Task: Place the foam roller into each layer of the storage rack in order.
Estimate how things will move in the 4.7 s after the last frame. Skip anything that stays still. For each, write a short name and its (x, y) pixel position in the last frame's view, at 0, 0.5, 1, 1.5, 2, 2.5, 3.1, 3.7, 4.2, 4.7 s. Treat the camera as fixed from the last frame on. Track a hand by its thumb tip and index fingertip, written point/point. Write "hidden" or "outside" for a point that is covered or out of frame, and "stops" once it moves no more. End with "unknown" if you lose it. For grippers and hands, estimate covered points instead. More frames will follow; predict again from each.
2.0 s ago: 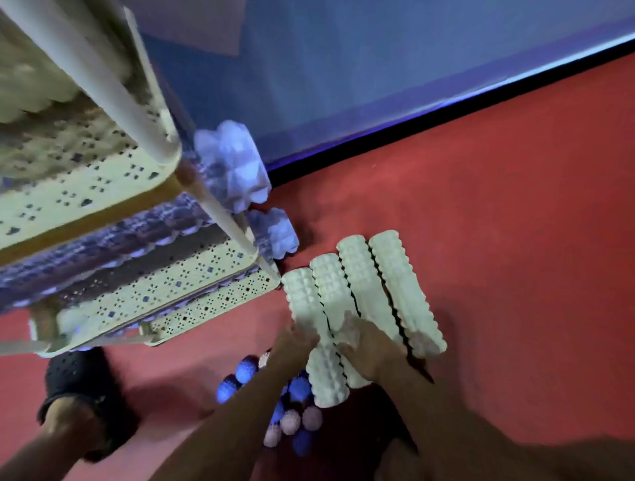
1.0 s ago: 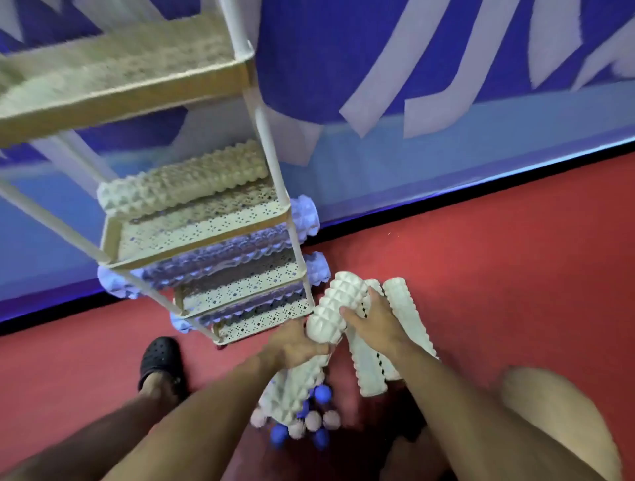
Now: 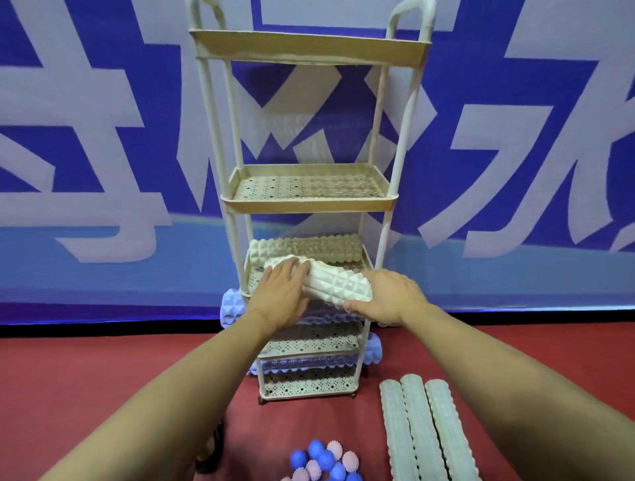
white foam roller: (317, 280) (310, 271) (304, 279) stops
white foam roller: (399, 436) (399, 436) (399, 436) (399, 436) (399, 436) (398, 434) (397, 432) (378, 424) (380, 409) (366, 368)
white foam roller: (452, 434) (452, 434) (452, 434) (452, 434) (452, 434) (453, 422) (448, 418) (443, 436) (446, 407) (460, 357)
left hand: (307, 300)/(307, 264) (287, 280)/(275, 255) (277, 282)/(267, 257) (335, 350)/(330, 326) (390, 405)/(378, 388) (415, 435)/(396, 438) (414, 421)/(390, 427) (398, 415)/(374, 414) (399, 408)/(375, 398) (392, 386)/(368, 357)
right hand: (344, 303)/(359, 283) (334, 275)/(341, 256) (332, 278)/(337, 261) (364, 349)/(361, 326) (421, 417)/(429, 400) (436, 432)/(464, 430) (432, 416)/(452, 421) (430, 441)/(455, 460) (432, 409)/(442, 429) (455, 369)/(476, 372)

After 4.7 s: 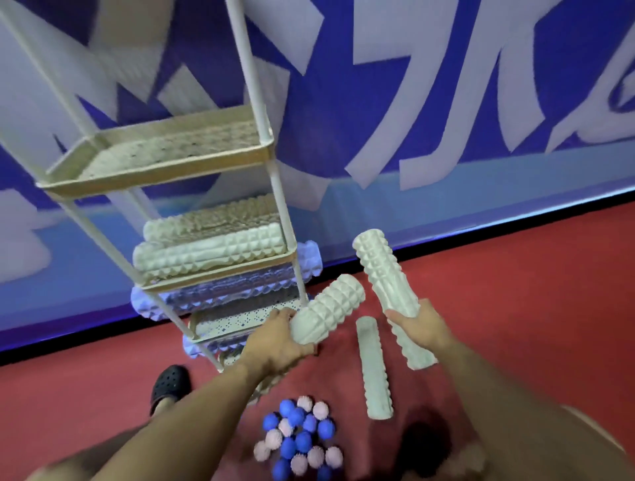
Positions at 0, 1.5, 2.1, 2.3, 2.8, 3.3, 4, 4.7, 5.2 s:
white foam roller: (298, 332) (134, 210) (137, 172) (148, 150) (154, 130) (162, 126) (186, 157) (182, 152) (182, 152)
white foam roller: (395, 298) (190, 137) (195, 131) (173, 126) (190, 120) stops
left hand: (321, 347)/(299, 321) (97, 236)/(107, 170) (106, 188)/(109, 118) (115, 161)/(117, 90) (130, 136)/(130, 78) (123, 129)/(112, 85) (121, 135)/(115, 114) (222, 292)/(220, 279) (336, 328)/(329, 318)
right hand: (389, 311)/(414, 308) (141, 130)/(149, 79) (128, 82)/(162, 91) (87, 72)/(138, 104) (131, 132)/(151, 97) (132, 118)/(146, 88) (170, 129)/(183, 113) (265, 296)/(271, 277) (352, 345)/(363, 328)

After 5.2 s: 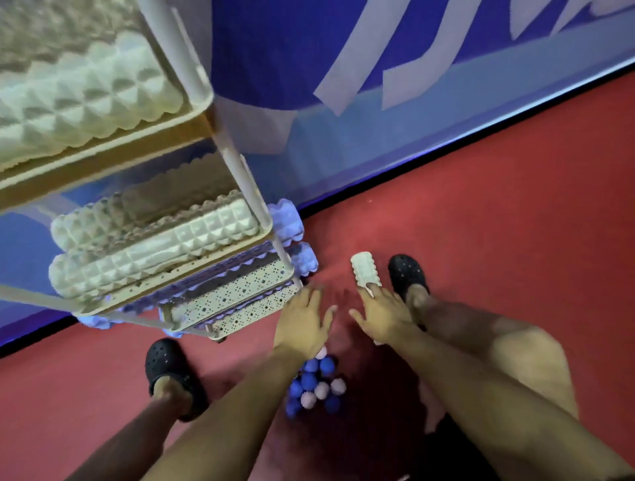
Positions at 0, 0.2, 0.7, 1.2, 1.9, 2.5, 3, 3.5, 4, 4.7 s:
white foam roller: (371, 293) (371, 293) (371, 296) (368, 301) (264, 278) (87, 204) outside outside outside outside
left hand: (335, 305)/(323, 288) (353, 294)/(342, 272) (342, 304)/(332, 287) (339, 310)/(327, 299) (253, 338)/(218, 283) outside outside outside outside outside
right hand: (351, 310)/(358, 287) (364, 307)/(372, 288) (362, 332)/(361, 303) (344, 323)/(373, 283) (201, 404)/(264, 287) (57, 286)/(219, 88) outside outside outside outside

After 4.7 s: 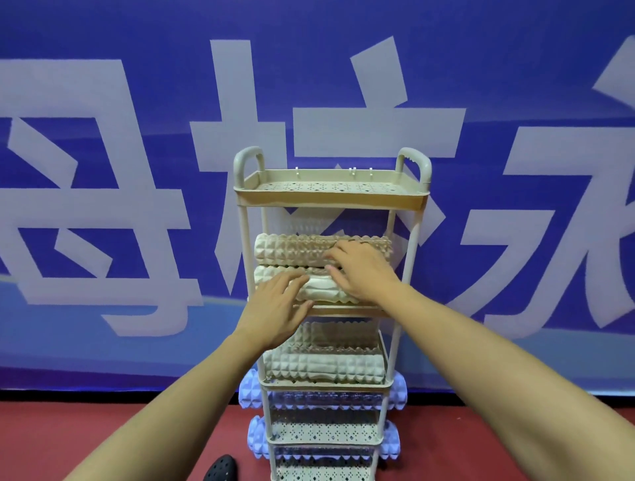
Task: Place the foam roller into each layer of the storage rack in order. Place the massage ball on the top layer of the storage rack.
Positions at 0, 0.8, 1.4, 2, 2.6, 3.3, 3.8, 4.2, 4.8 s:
bunch of pink and blue massage balls: outside outside outside outside outside outside outside (361, 480) (346, 281)
left hand: (311, 300)/(306, 277) (348, 479)/(336, 446) outside outside outside outside outside (359, 446)/(362, 460) (336, 251)/(342, 257)
right hand: (327, 266)/(328, 256) outside/(377, 460) outside outside outside outside outside (367, 479)/(364, 454) (355, 278)/(354, 260)

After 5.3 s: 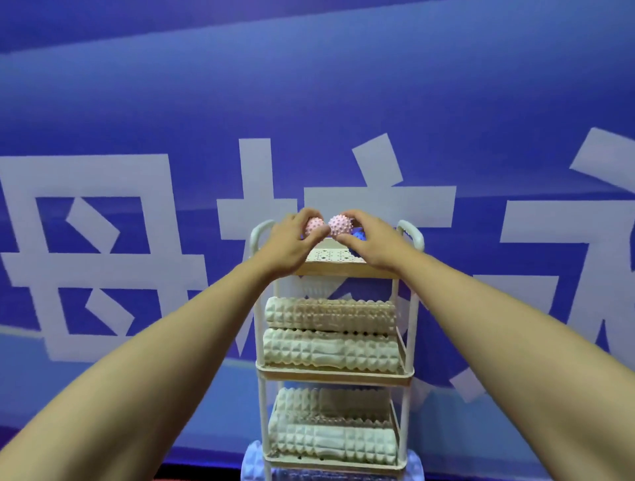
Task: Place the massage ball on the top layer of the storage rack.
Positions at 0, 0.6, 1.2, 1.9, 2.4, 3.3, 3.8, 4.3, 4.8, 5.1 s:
bunch of pink and blue massage balls: (332, 230) (329, 253) stops
blue spiky massage ball: hidden hidden hidden outside outside outside outside outside (370, 402) (368, 291)
pair of pink and blue massage balls: outside outside outside outside outside outside outside outside (327, 423) (318, 320)
left hand: (328, 226)/(322, 223) (312, 249)/(309, 248) (318, 337)/(316, 316) outside outside outside outside outside (342, 428)/(332, 415) (332, 325)/(320, 310)
right hand: (337, 233)/(342, 215) (344, 249)/(338, 247) (331, 334)/(328, 320) outside outside outside outside outside (360, 419)/(374, 390) (360, 305)/(374, 272)

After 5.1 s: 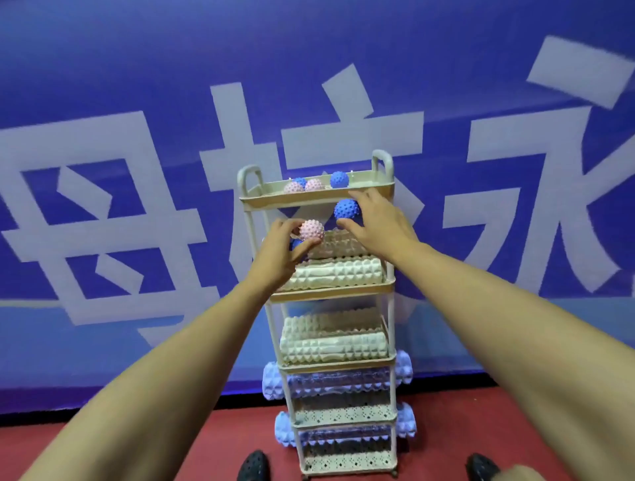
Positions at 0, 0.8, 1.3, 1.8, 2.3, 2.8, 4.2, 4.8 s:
blue spiky massage ball: (347, 210) hidden hidden (348, 180) stops
pair of pink and blue massage balls: (307, 238) (279, 172) (284, 182) hidden hidden hidden hidden hidden
bunch of pink and blue massage balls: outside outside outside outside outside outside outside (370, 401)
left hand: (318, 238)/(307, 230) (287, 169)/(272, 183) (284, 171)/(279, 181) (292, 198)/(289, 181) (345, 403)/(335, 378) outside outside (367, 399)/(364, 382)
right hand: (340, 219)/(350, 192) (313, 170)/(320, 173) (316, 175)/(323, 178) (324, 203)/(322, 190) (360, 404)/(361, 380) outside outside (378, 391)/(374, 393)

